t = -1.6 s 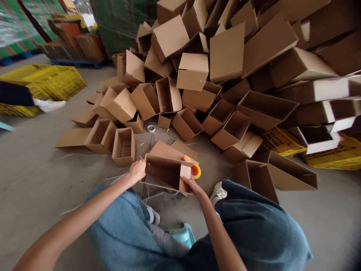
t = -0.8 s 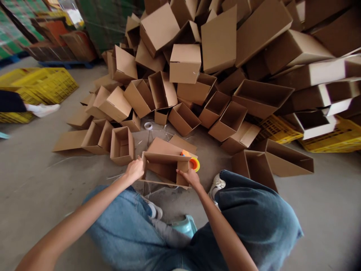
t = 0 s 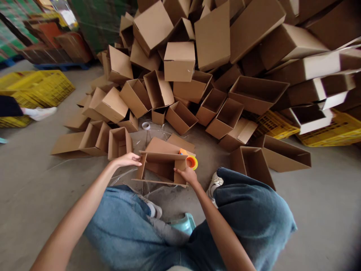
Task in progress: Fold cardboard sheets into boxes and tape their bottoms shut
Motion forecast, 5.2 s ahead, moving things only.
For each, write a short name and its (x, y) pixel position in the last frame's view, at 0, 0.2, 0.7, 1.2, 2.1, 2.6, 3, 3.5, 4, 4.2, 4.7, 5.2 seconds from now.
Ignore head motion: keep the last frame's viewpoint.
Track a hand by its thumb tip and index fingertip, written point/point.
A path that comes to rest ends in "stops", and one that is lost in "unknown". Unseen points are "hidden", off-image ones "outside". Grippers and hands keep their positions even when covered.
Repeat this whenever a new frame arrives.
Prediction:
brown cardboard box: (162, 169) (161, 169) (161, 170) (163, 170) (163, 170) (159, 181) (159, 183) (160, 172) (162, 169) stops
left hand: (144, 163)/(139, 162) (145, 166)/(140, 166) (147, 169)/(138, 170) (145, 168)/(139, 166) (145, 167)/(140, 169) (134, 190)/(137, 176) (144, 185)/(146, 169) (146, 171)/(145, 164) (145, 176)/(143, 172) (148, 187)/(148, 181) (147, 191)/(147, 186) (146, 193)/(147, 185)
right hand: (175, 168)/(181, 166) (175, 169)/(181, 165) (175, 169)/(182, 164) (179, 171)/(185, 164) (181, 162)/(184, 167) (193, 163)/(191, 164) (184, 166)/(181, 162) (179, 168)/(181, 172) (163, 182)/(167, 183) (160, 183)/(168, 181) (161, 182)/(168, 183) (161, 180)/(168, 182)

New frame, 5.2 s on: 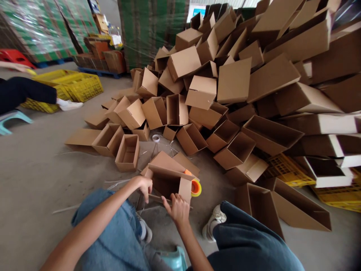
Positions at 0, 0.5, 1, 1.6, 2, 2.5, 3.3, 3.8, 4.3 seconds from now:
left hand: (147, 207)/(149, 199) (147, 206)/(149, 198) (147, 206)/(149, 198) (146, 205)/(148, 198) (146, 203)/(149, 198) (145, 205)/(148, 198) (145, 205)/(149, 198) (145, 204)/(148, 197) (148, 198)/(147, 195)

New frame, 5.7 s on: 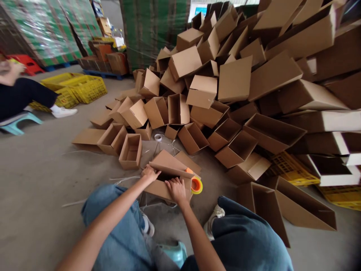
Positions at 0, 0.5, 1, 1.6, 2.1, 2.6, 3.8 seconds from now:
right hand: (166, 182)/(168, 185) (166, 182)/(167, 186) (169, 180)/(169, 183) (171, 189)/(177, 169) (178, 190)/(174, 172) (176, 194)/(175, 177) (174, 181)/(172, 182)

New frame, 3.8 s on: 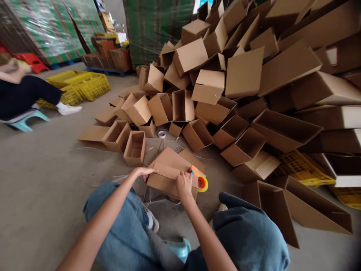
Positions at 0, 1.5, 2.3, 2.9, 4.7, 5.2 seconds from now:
brown cardboard box: (171, 181) (172, 182) (172, 182) (173, 181) (186, 184) (189, 186)
blue and orange tape dispenser: (201, 181) (201, 181) (201, 181) (201, 181) hidden (210, 157)
left hand: (159, 171)/(154, 176) (155, 176)/(150, 176) (158, 177)/(148, 176) (158, 176)/(150, 175) (173, 176)/(164, 180) (174, 180)/(167, 180)
right hand: (180, 178)/(177, 179) (164, 178)/(164, 181) (174, 184)/(172, 184) (190, 185)/(194, 183) unknown

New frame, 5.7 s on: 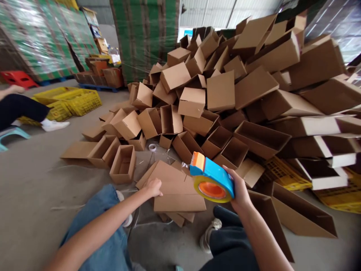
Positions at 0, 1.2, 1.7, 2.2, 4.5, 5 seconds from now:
brown cardboard box: (179, 196) (169, 198) stops
blue and orange tape dispenser: (212, 179) (202, 196) (202, 190) (192, 188) (179, 176) (178, 178)
left hand: (162, 196)/(157, 192) (181, 189)/(176, 198) (173, 176)/(168, 189) (166, 171)/(161, 183) unknown
right hand: (221, 167)/(218, 172) (208, 178)/(202, 184) (211, 174)/(204, 182) (200, 205)/(194, 186) (177, 201)/(166, 155) (173, 203)/(161, 157)

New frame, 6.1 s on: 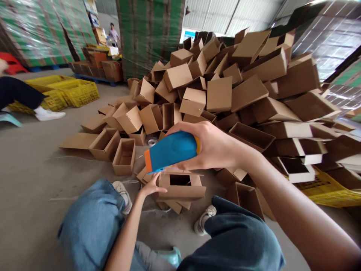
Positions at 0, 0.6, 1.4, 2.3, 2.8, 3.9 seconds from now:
brown cardboard box: (181, 186) (180, 185) (181, 178) (185, 177) (173, 176) (174, 178)
blue and orange tape dispenser: (172, 151) (193, 152) (234, 176) (218, 185) (206, 183) (201, 191)
left hand: (165, 190)/(163, 172) (167, 184)/(164, 181) (166, 187)/(164, 181) (167, 188)/(165, 174) (158, 170)/(151, 164) (151, 165)/(150, 171)
right hand: (176, 167)/(168, 137) (196, 166)/(182, 137) (243, 181)/(230, 169) (224, 189)/(217, 177) (215, 190)/(207, 177) (208, 200)/(202, 190)

